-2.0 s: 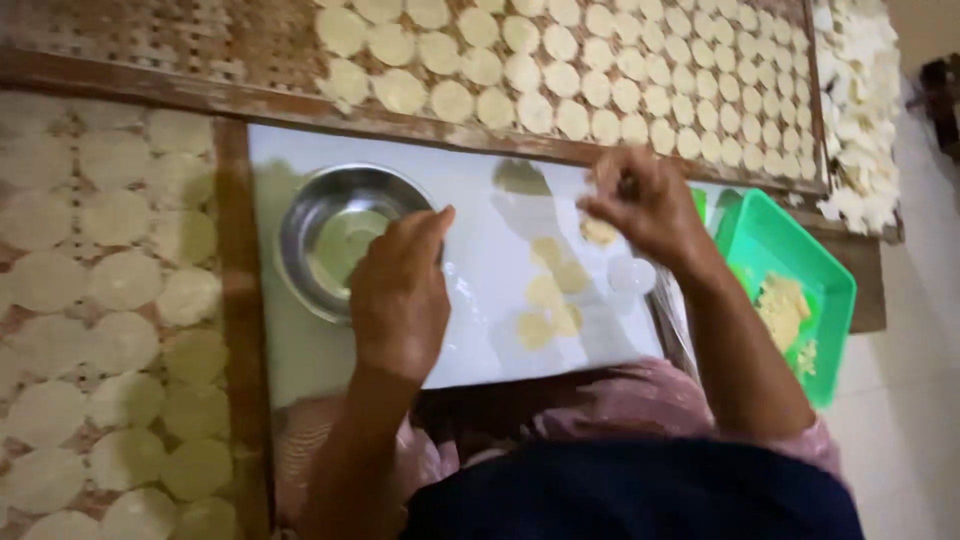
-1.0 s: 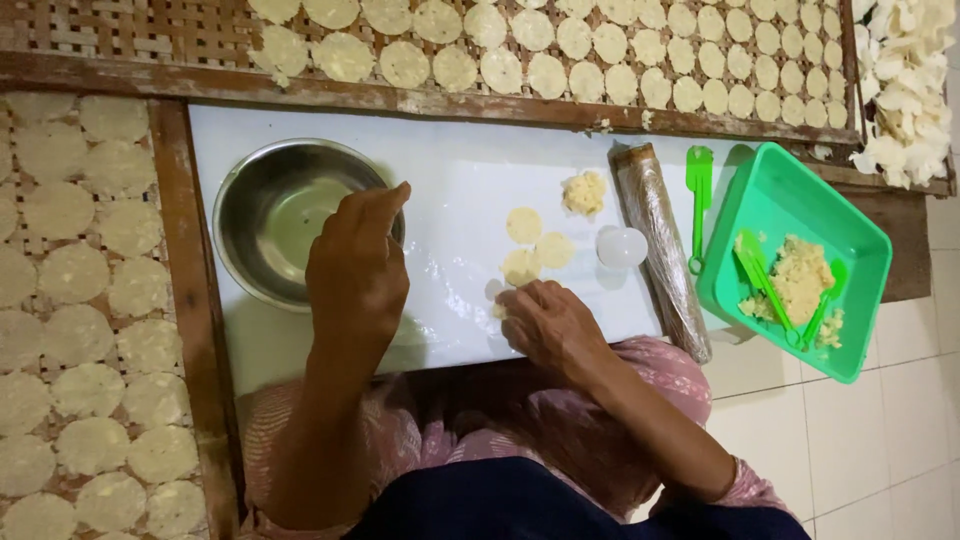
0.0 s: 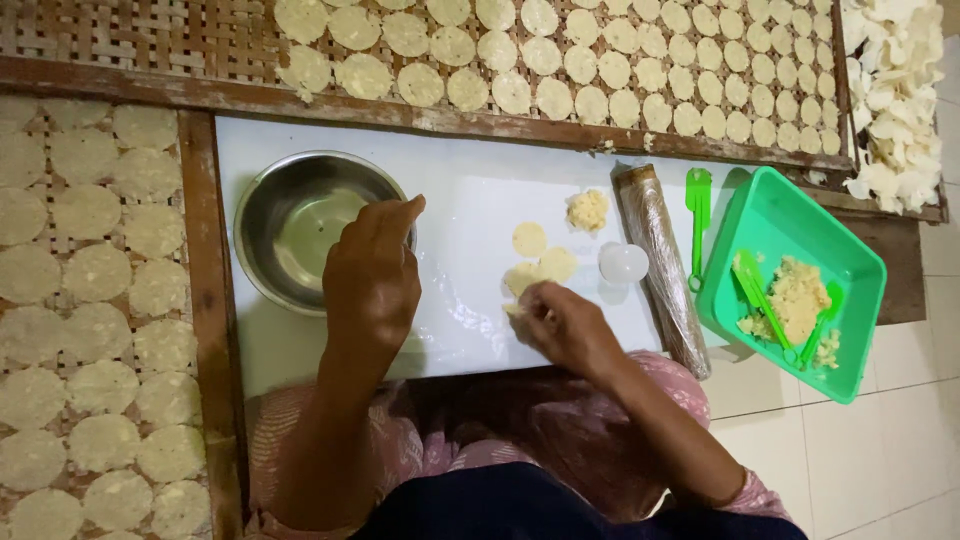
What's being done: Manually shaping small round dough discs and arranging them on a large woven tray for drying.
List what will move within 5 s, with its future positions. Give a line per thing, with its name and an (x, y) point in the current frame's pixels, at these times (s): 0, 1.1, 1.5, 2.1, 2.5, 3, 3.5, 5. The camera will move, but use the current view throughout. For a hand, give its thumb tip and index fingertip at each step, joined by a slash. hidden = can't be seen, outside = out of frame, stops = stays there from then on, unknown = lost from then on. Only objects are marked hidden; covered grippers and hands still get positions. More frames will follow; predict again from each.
thin round dough disc: (516, 310) outside outside outside outside outside stops
left hand: (403, 243)/(417, 201) (445, 253)/(456, 216) (469, 250)/(466, 236) (463, 243)/(458, 233) (471, 255)/(465, 237) (472, 248)/(463, 239) (476, 257)/(464, 251) (436, 269)/(463, 222)
right hand: (516, 323)/(524, 313) outside outside outside outside outside outside (633, 171)/(647, 143)

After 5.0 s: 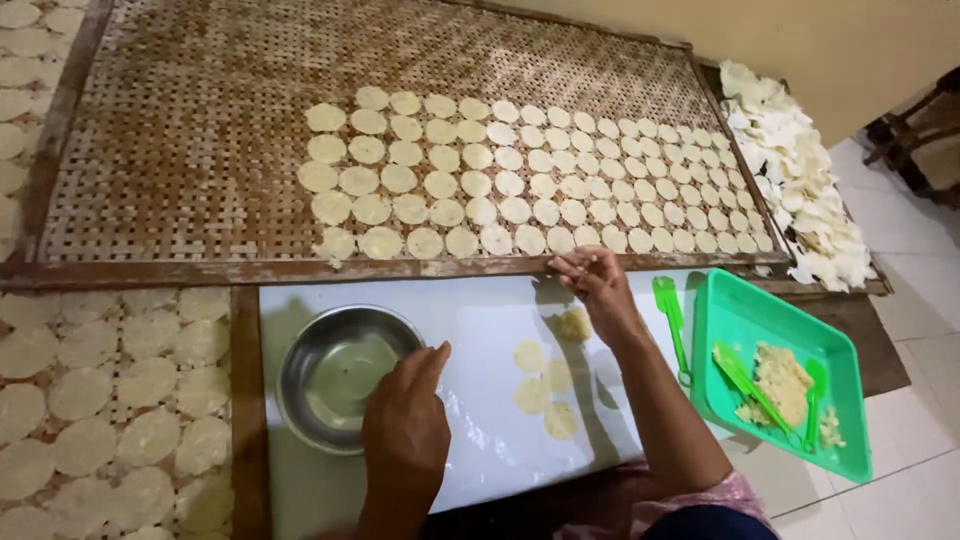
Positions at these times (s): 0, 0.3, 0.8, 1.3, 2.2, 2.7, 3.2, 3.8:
right hand: (579, 276)/(583, 253) (569, 280)/(565, 261) (579, 293)/(567, 268) (603, 347)/(611, 348) (551, 435)/(566, 410) (557, 432)/(557, 412) (563, 433)/(553, 411) (575, 425)/(578, 409)

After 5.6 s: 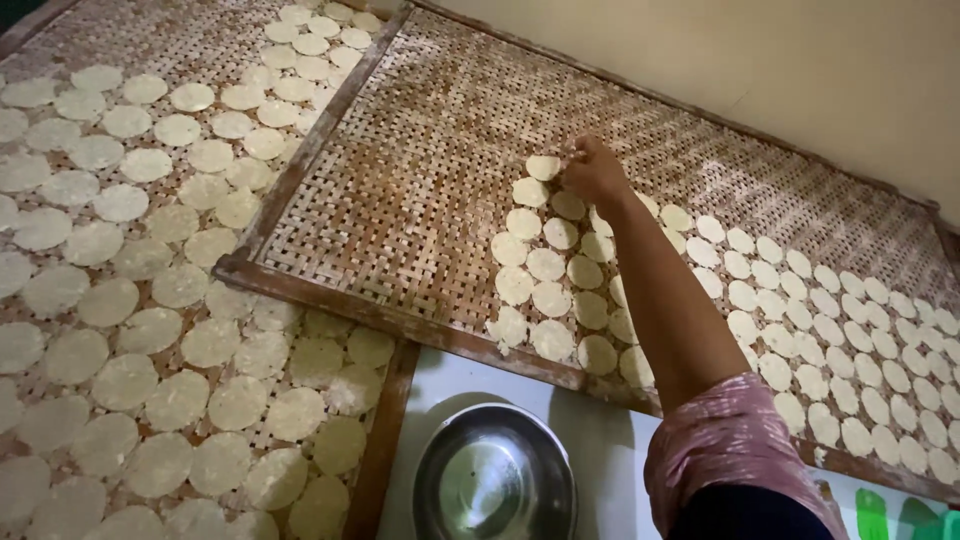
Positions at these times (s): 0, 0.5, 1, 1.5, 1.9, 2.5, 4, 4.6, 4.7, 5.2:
thin round dough disc: (543, 166) (560, 241) stops
thin round dough disc: outside outside outside outside outside outside outside (532, 353) (486, 329) (458, 323)
right hand: (569, 169)/(566, 154) (576, 181)/(551, 149) (656, 247)/(634, 215) outside outside outside outside (562, 337)/(545, 317) (508, 311)/(494, 290) (486, 310)/(477, 296)

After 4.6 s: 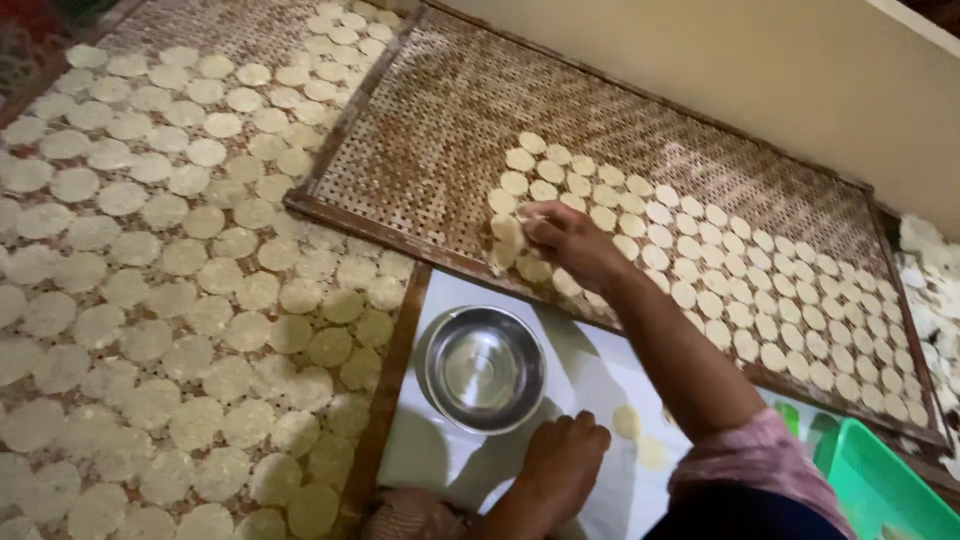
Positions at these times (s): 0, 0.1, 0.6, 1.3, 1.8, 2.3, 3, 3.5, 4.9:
thin round dough disc: (507, 233) (475, 219) (454, 229) (467, 232) (470, 242) stops
torn dough disc: (502, 256) (502, 256) (502, 256) (502, 256) (502, 256) (496, 256) (575, 271) (750, 399) (707, 392)
left hand: (585, 457)/(593, 452) (583, 456)/(589, 451) (586, 451)/(587, 448) (581, 453)/(591, 442) (577, 459)/(590, 446) (579, 469)/(589, 458) (576, 455)/(590, 447) (574, 437)/(598, 426) (569, 415)/(609, 387)
right hand: (529, 221)/(520, 215) (492, 206)/(483, 196) (477, 221)/(471, 211) (488, 226)/(487, 211) (506, 222)/(497, 211) (504, 268)/(497, 252) (586, 268)/(579, 251) (760, 394)/(754, 386) (624, 431)/(635, 410)

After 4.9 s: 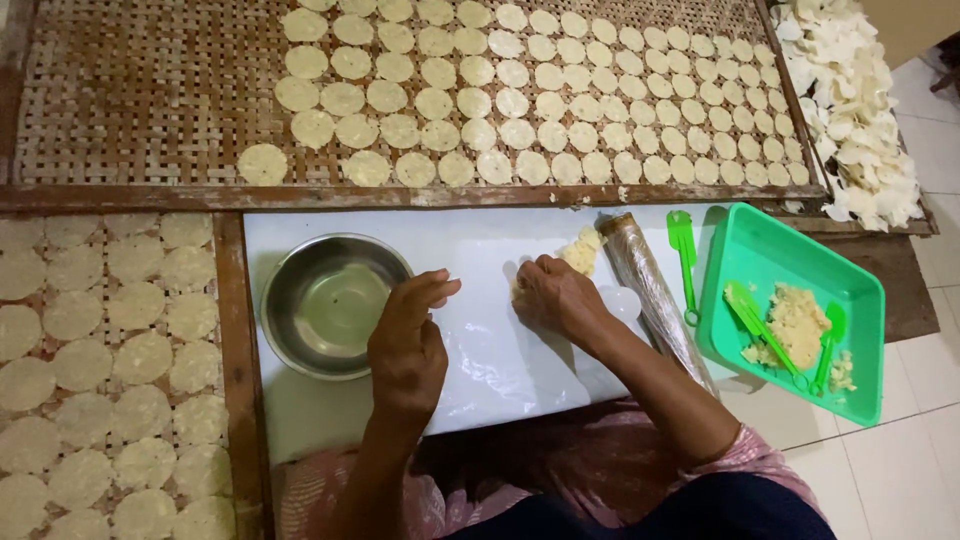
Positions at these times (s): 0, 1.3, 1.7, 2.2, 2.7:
thin round dough disc: (519, 291) (535, 278) (530, 231) (317, 166) (339, 151)
left hand: (423, 326)/(450, 284) (425, 329)/(454, 286) (447, 322)/(473, 291) (463, 341)/(485, 320) (464, 345)/(486, 322)
right hand: (519, 306)/(525, 282) (546, 273)/(538, 265) (539, 211)/(531, 208) (319, 151)/(313, 138) (344, 131)/(338, 124)

